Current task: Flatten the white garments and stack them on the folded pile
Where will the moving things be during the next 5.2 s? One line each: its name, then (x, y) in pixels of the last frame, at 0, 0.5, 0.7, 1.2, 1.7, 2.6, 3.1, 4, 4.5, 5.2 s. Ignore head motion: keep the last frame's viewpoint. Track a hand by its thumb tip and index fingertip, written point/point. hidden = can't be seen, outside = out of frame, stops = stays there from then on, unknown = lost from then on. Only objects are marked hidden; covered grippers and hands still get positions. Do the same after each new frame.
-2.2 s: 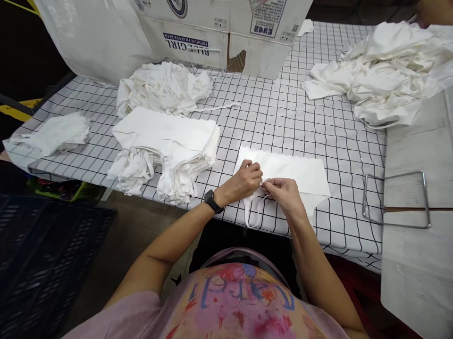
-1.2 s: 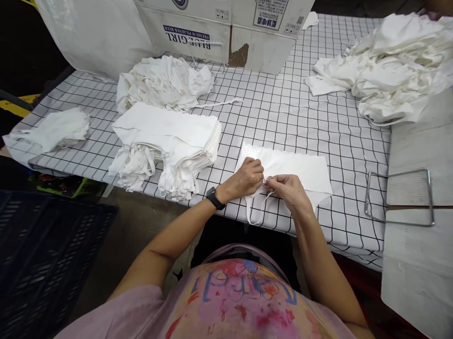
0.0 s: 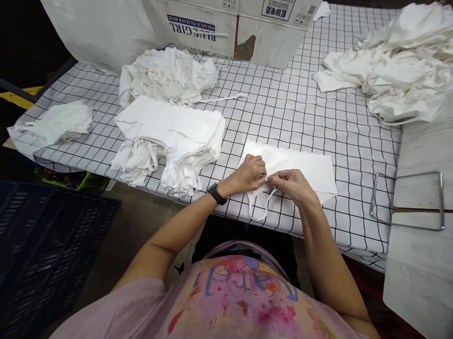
left hand: (265, 177)/(259, 182) (264, 175)/(257, 183) (262, 176)/(258, 182) (266, 175)/(265, 178) (266, 175)/(262, 180) (265, 175)/(265, 178) (267, 173)/(268, 175) (265, 175)/(263, 180) (267, 174)/(268, 176) (266, 173)/(264, 179)
right hand: (268, 179)/(274, 188) (268, 179)/(276, 187) (269, 178)/(278, 186) (269, 178)/(271, 181) (265, 178)/(271, 184) (268, 175)/(270, 180) (270, 174)/(269, 179) (269, 175)/(271, 181) (271, 177)/(270, 179) (269, 175)/(275, 185)

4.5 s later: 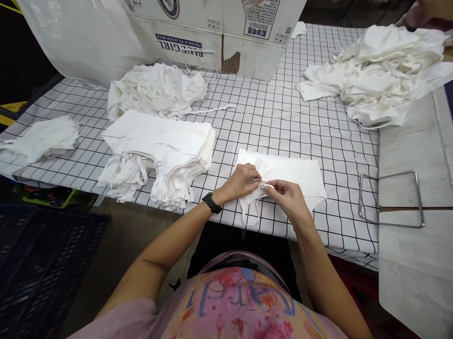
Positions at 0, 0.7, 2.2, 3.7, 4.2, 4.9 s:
left hand: (259, 181)/(260, 184) (259, 181)/(257, 187) (256, 180)/(253, 188) (246, 182)/(251, 180) (237, 153)/(244, 149) (261, 172)/(270, 159)
right hand: (262, 184)/(262, 187) (261, 183)/(267, 192) (264, 181)/(272, 189) (314, 170)/(313, 172) (326, 164)/(329, 165) (259, 200)/(255, 185)

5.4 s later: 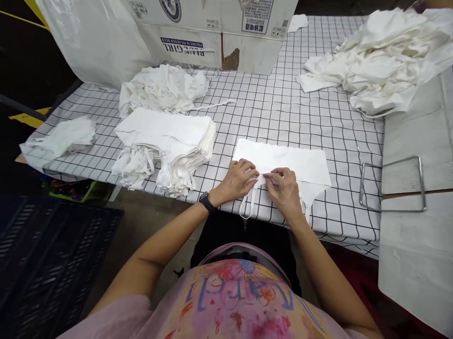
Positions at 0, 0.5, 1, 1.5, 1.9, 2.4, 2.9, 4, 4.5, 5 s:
white camisole with thin straps: (282, 167) (282, 165) (282, 165) (279, 164) (280, 165) (280, 167) (281, 168) (278, 167) (288, 165) (130, 268)
left hand: (257, 180)/(258, 177) (257, 173)/(258, 173) (257, 171)/(258, 173) (247, 174)/(258, 175) (243, 173)/(259, 175) (243, 174)/(260, 172) (235, 176)/(256, 170) (241, 146)/(239, 142) (241, 139)/(233, 139) outside
right hand: (269, 178)/(263, 176) (269, 176)/(263, 172) (266, 174)/(262, 170) (272, 182)/(262, 176) (312, 193)/(298, 182) (306, 192)/(293, 181) (318, 193)/(302, 184) (319, 155)/(322, 156) (348, 151)/(360, 143) (261, 191)/(277, 164)

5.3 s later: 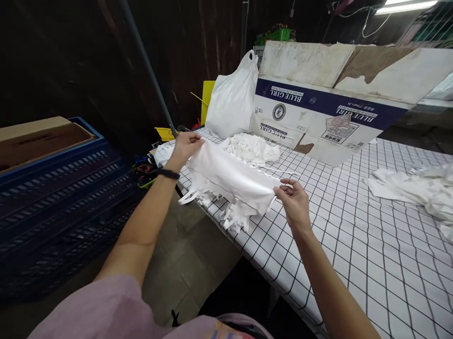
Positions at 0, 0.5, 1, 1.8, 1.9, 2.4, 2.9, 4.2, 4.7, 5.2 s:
white camisole with thin straps: (230, 182) (249, 179) stops
white camisole with thin straps: hidden hidden hidden hidden hidden hidden hidden (284, 140) (334, 155) (362, 216)
left hand: (205, 142)/(204, 143) (228, 153)/(228, 153) (230, 153)/(230, 155) (232, 153)/(231, 152) (233, 155)/(233, 157) (233, 170)/(237, 169) (236, 149)/(236, 152) (293, 126)/(285, 131) (365, 135)/(344, 140) (377, 183)/(348, 179)
right hand: (275, 187)/(281, 182) (278, 180)/(282, 177) (278, 182)/(281, 179) (279, 182)/(282, 180) (280, 181)/(283, 179) (255, 189)/(255, 180) (255, 194)/(253, 184) (299, 139)/(296, 129) (371, 138)/(356, 144) outside/(448, 222)

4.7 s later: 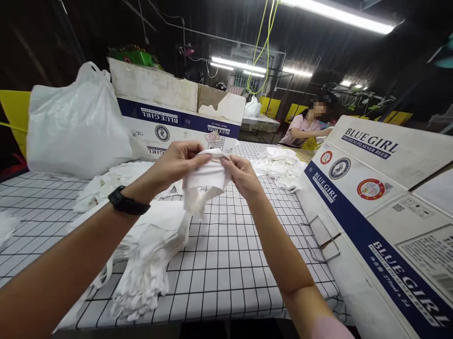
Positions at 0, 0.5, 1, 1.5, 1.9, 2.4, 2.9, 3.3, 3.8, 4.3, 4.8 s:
white camisole with thin straps: (207, 176) (240, 217) (273, 243) (284, 242) (279, 258) (289, 281) (298, 268) (300, 290) (307, 278) (273, 291) (256, 298)
left hand: (216, 157)/(209, 162) (234, 192)/(221, 193) (255, 215)/(243, 217) (280, 215)/(272, 224) (319, 237)/(291, 245) (301, 267)/(279, 264) (275, 243)/(261, 235) (258, 290)/(239, 274) (237, 332)/(232, 303) (229, 274)/(226, 261) (222, 261)/(219, 251)
right hand: (221, 158)/(217, 162) (272, 189)/(270, 194) (297, 198)/(293, 207) (303, 214)/(294, 209) (299, 208)/(283, 213) (298, 233)/(298, 237) (329, 233)/(325, 236) (334, 261)/(319, 248) (359, 217)/(345, 213) (289, 239)/(287, 235) (254, 280)/(251, 275)

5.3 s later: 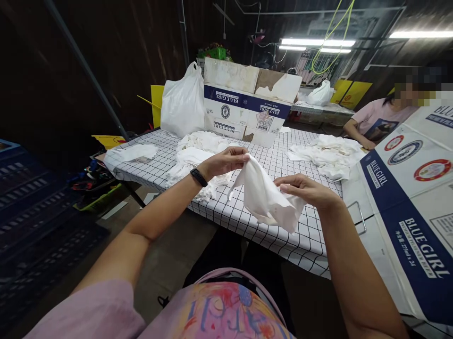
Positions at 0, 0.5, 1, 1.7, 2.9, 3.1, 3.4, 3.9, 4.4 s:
white camisole with thin straps: (268, 196) (267, 184) (259, 191) (270, 186) (275, 199) (268, 194) (257, 192) (272, 197) (280, 193)
left hand: (250, 156)/(245, 160) (238, 159)/(230, 164) (239, 168)/(230, 172) (233, 173)/(227, 177) (256, 165)/(250, 166) (240, 159)/(233, 161) (230, 171)/(223, 171) (258, 183)/(251, 193) (274, 181)/(269, 189)
right hand: (281, 190)/(273, 194) (299, 174)/(299, 178) (293, 178)/(291, 182) (314, 168)/(313, 174) (300, 188)/(305, 198) (300, 197)/(302, 203) (300, 198)/(303, 205) (297, 169)/(291, 173) (301, 168)/(297, 169)

